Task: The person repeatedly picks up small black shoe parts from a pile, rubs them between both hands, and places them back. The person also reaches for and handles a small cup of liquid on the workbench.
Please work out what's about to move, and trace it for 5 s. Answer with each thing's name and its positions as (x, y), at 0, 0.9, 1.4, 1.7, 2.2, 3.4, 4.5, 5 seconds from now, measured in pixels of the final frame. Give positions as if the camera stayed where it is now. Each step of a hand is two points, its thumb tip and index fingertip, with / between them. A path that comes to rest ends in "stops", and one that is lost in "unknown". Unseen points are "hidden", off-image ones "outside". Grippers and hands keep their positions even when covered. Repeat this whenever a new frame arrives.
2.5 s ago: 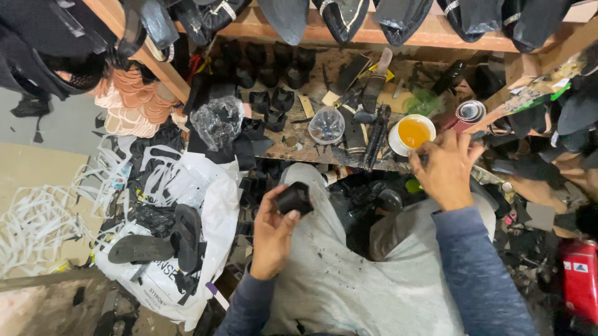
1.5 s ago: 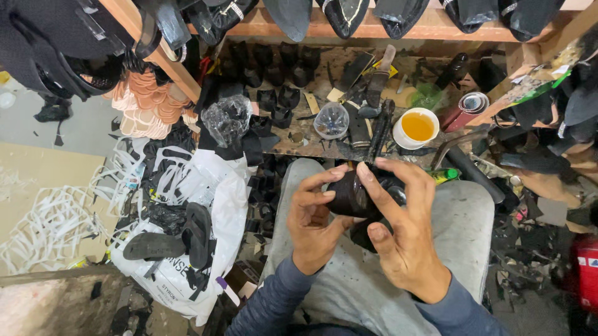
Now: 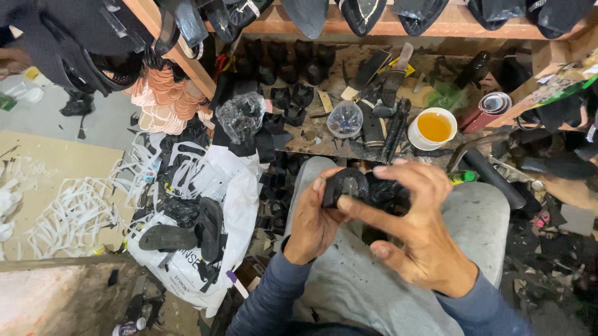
black shoe heel block: (344, 189) (311, 161) (243, 110) (219, 97) (224, 93) hidden hidden (229, 86)
black shoe heel block: hidden hidden hidden hidden hidden hidden (299, 178) (288, 196)
left hand: (311, 182)/(342, 170) (297, 171)/(311, 159) (243, 117)/(237, 113) (228, 94)/(216, 93) (238, 93)/(216, 88) (282, 195)/(262, 188) (296, 192)/(291, 165) (284, 208)/(285, 186)
right hand: (372, 245)/(348, 203) (400, 204)/(370, 169) (454, 157)/(459, 133) (450, 156)/(456, 133) (444, 157)/(451, 134) (459, 155)/(471, 136) (428, 148)/(452, 117) (430, 141)/(441, 133)

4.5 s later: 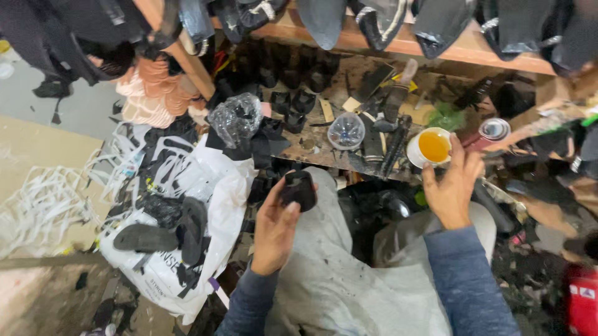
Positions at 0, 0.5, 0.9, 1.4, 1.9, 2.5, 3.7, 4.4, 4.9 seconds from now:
black shoe heel block: (298, 189) (284, 206) (339, 199) (350, 210) (346, 211) (343, 217) (352, 200) (357, 211) (347, 199)
left hand: (294, 204)/(290, 175) (280, 219)/(281, 195) (335, 221)/(324, 179) (352, 231)/(338, 197) (345, 236)/(337, 192) (328, 223)/(341, 189) (338, 208)/(341, 179) (337, 211)/(354, 184) (319, 198)/(344, 180)
right hand: (425, 165)/(451, 137) (427, 158)/(437, 151) (426, 246)/(390, 200) (394, 249)/(374, 199) (391, 257)/(367, 205) (374, 248)/(361, 198) (432, 200)/(406, 186) (377, 241)/(367, 190) (380, 259)/(364, 210)

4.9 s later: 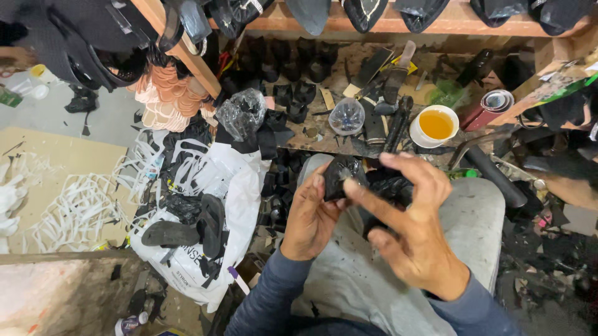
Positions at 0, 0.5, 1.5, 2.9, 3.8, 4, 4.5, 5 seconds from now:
black shoe heel block: (343, 177) (335, 176) (243, 82) stops
black shoe heel block: hidden hidden hidden hidden hidden (302, 203) (295, 192) (290, 197)
left hand: (316, 178)/(341, 161) (321, 184)/(325, 156) (255, 86)/(235, 80) (245, 130)/(223, 117) (308, 190)/(299, 186) (312, 199)/(302, 196) (286, 196)/(287, 186) (283, 209)/(278, 185)
right hand: (370, 227)/(355, 183) (360, 217)/(354, 176) (408, 132)/(409, 107) (430, 139)/(435, 110) (473, 155)/(484, 133) (467, 146)/(477, 123) (446, 129)/(468, 104) (422, 141)/(434, 129)

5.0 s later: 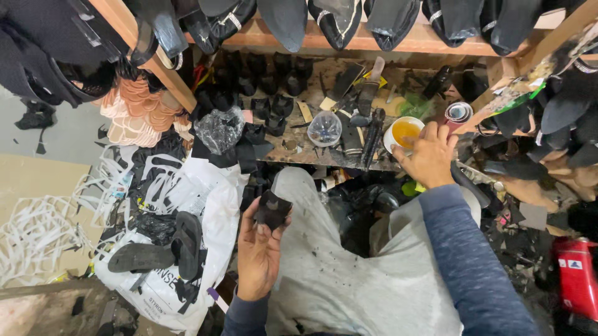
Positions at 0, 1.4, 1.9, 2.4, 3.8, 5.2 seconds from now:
black shoe heel block: (273, 210) (329, 197) (331, 200) (327, 198) (317, 188) (306, 196)
left hand: (267, 223)/(260, 198) (337, 215)/(319, 187) (331, 216)/(324, 180) (312, 206)/(325, 178) (285, 189)/(312, 171) (278, 195)/(303, 180)
right hand: (395, 149)/(405, 138) (366, 231)/(347, 188) (360, 228)/(344, 187) (353, 233)/(334, 197) (334, 247)/(315, 213) (339, 244)/(336, 221)

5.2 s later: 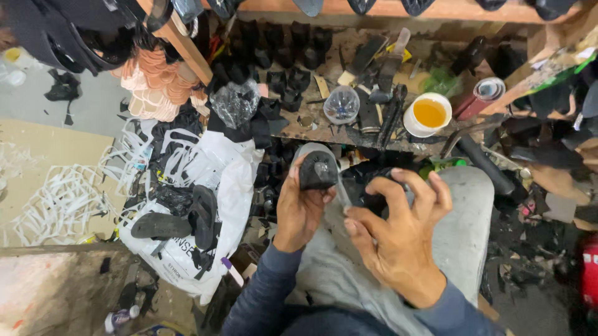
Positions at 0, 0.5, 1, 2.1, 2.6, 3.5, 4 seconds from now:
left hand: (290, 169)/(316, 155) (297, 177)/(322, 161) (291, 172)/(317, 155) (355, 44)/(341, 24) (352, 52)/(338, 25) (291, 197)/(290, 186) (294, 193)/(288, 181)
right hand: (349, 220)/(347, 196) (331, 232)/(334, 193) (353, 204)/(347, 179) (411, 151)/(436, 123) (407, 150)/(431, 118) (461, 154)/(481, 135) (441, 154)/(469, 126)

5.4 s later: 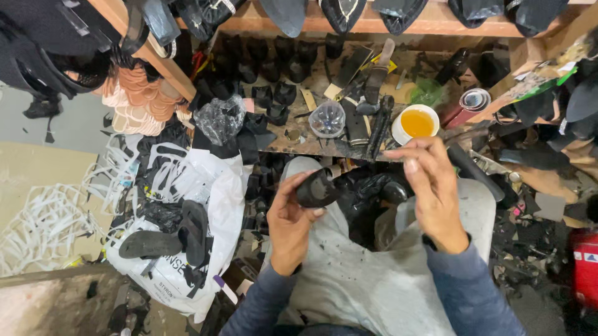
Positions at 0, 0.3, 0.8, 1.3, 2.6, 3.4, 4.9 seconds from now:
black shoe heel block: (317, 189) (342, 192) (337, 195) (332, 196) (316, 187) (304, 153) hidden
left hand: (324, 212)/(306, 175) (355, 215)/(331, 181) (350, 215)/(329, 179) (341, 215)/(329, 175) (285, 188)/(313, 167) (289, 159)/(307, 145) (266, 209)/(257, 200)
right hand: (410, 166)/(393, 161) (387, 230)/(356, 177) (367, 237)/(346, 188) (356, 237)/(344, 184) (340, 240)/(336, 202) (435, 166)/(429, 132) (469, 149)/(468, 144)

